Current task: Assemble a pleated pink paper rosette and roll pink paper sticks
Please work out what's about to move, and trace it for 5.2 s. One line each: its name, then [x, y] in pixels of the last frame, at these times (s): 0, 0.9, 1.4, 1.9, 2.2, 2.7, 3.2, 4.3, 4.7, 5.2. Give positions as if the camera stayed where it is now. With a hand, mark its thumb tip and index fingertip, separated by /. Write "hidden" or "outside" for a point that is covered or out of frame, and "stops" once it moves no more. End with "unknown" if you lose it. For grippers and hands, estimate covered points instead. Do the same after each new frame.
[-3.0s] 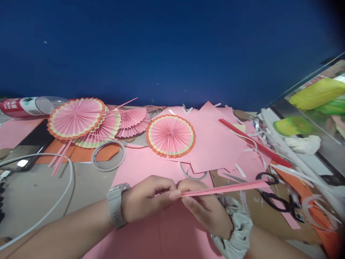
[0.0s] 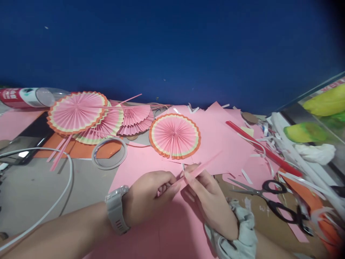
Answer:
folded pink paper strip: [192, 175] [187, 185] [186, 184] [183, 186] [184, 185] [184, 181] [181, 182] [178, 182] [177, 181] [175, 185]
left hand: [180, 183]/[172, 196] [183, 190]/[180, 208] [181, 192]/[180, 210] [182, 201]/[184, 207] [177, 198]/[181, 206] [179, 188]/[181, 207] [181, 189]/[181, 208] [179, 181]/[174, 201] [181, 181]/[175, 203] [183, 187]/[180, 199]
right hand: [186, 173]/[183, 176] [181, 188]/[177, 192] [178, 189]/[177, 190] [179, 185]/[178, 187] [179, 183]/[179, 186] [181, 178]/[181, 183] [181, 177]/[184, 184] [182, 172]/[184, 181] [186, 171]/[187, 181] [189, 168]/[191, 178]

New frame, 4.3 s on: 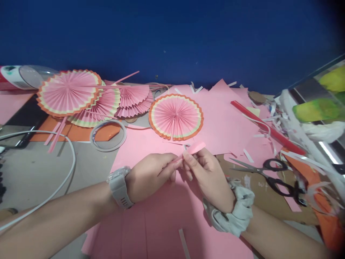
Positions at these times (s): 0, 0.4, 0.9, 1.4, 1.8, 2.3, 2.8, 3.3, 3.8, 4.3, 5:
folded pink paper strip: [180, 160] [179, 160] [177, 163] [172, 166] [173, 166] [171, 166] [171, 165] [171, 167] [169, 162] [170, 162] [173, 164]
right hand: [184, 150]/[185, 159] [188, 149]/[189, 159] [191, 147]/[193, 156] [184, 153]/[185, 157] [185, 153]/[188, 159] [188, 149]/[188, 158] [186, 152]/[187, 161] [185, 151]/[187, 161] [186, 151]/[186, 159] [185, 152]/[185, 161] [195, 148]/[196, 157]

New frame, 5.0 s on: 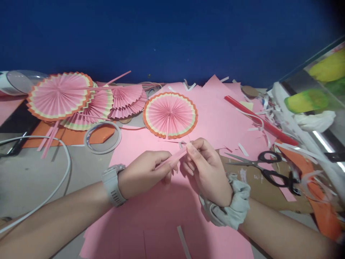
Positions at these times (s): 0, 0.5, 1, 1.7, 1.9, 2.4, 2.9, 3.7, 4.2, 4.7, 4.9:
folded pink paper strip: [168, 163] [171, 165] [176, 163] [179, 160] [178, 162] [179, 158] [182, 155] [183, 154] [185, 151] [192, 147] [191, 146]
left hand: [178, 161]/[174, 175] [179, 163]/[178, 181] [179, 166]/[177, 185] [181, 167]/[178, 181] [180, 167]/[177, 182] [178, 162]/[178, 180] [176, 165]/[178, 178] [177, 159]/[181, 176] stops
right hand: [188, 146]/[190, 154] [185, 149]/[188, 170] [178, 157]/[184, 174] [180, 153]/[185, 177] [184, 151]/[191, 175] [177, 156]/[184, 176] [180, 151]/[183, 171] [177, 154]/[182, 173] [177, 152]/[182, 171] [184, 149]/[190, 169] [177, 154]/[182, 171]

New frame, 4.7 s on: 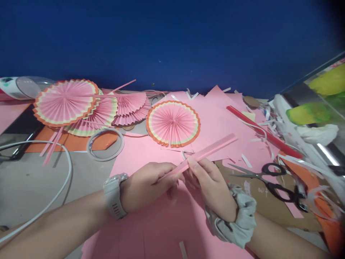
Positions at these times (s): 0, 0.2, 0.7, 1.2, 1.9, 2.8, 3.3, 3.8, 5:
folded pink paper strip: [196, 158] [195, 157] [203, 157] [212, 158] [226, 160] [223, 158] [218, 145] [228, 144] [214, 148]
left hand: [182, 171]/[183, 186] [182, 171]/[184, 187] [181, 170]/[184, 186] [182, 171]/[184, 188] [181, 171]/[182, 188] [175, 167]/[177, 187] [178, 170]/[173, 193] [180, 174]/[174, 191] [179, 174]/[174, 189]
right hand: [188, 159]/[194, 181] [181, 164]/[186, 183] [185, 162]/[192, 183] [182, 165]/[189, 187] [181, 168]/[187, 187] [184, 162]/[191, 184] [182, 168]/[184, 185] [182, 163]/[188, 185] [186, 166]/[189, 183]

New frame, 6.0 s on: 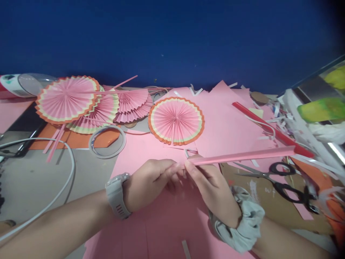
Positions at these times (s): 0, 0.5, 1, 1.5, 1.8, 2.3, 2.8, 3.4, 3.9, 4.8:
folded pink paper strip: [233, 158] [231, 153] [233, 158] [233, 153] [211, 156] [205, 164] [215, 165] [247, 158] [228, 159] [223, 155]
left hand: [180, 163]/[185, 182] [179, 165]/[176, 181] [183, 170]/[177, 181] [184, 170]/[177, 185] [187, 177]/[177, 188] [189, 190]/[174, 194] [189, 186]/[179, 195] [185, 173]/[180, 192] [182, 170]/[179, 190] [182, 167]/[181, 185]
right hand: [187, 161]/[189, 180] [192, 160]/[194, 178] [184, 166]/[188, 187] [197, 158]/[200, 179] [183, 168]/[187, 190] [222, 143]/[222, 163] unknown

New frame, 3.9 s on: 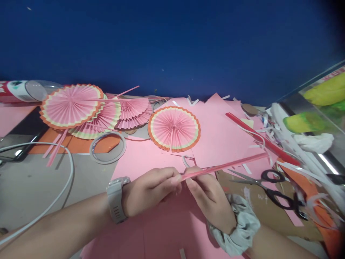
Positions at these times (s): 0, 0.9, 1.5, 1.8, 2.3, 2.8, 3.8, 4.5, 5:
folded pink paper strip: [222, 166] [218, 162] [206, 156] [196, 161] [189, 159] [245, 198] [178, 181] [178, 187] [179, 190]
left hand: [180, 176]/[178, 195] [180, 173]/[179, 191] [181, 175]/[176, 185] [182, 176]/[175, 194] [182, 183]/[178, 200] [178, 170]/[182, 172] [178, 173]/[172, 190] [173, 179]/[165, 188] [176, 180]/[166, 188]
right hand: [187, 177]/[183, 191] [187, 170]/[184, 180] unknown

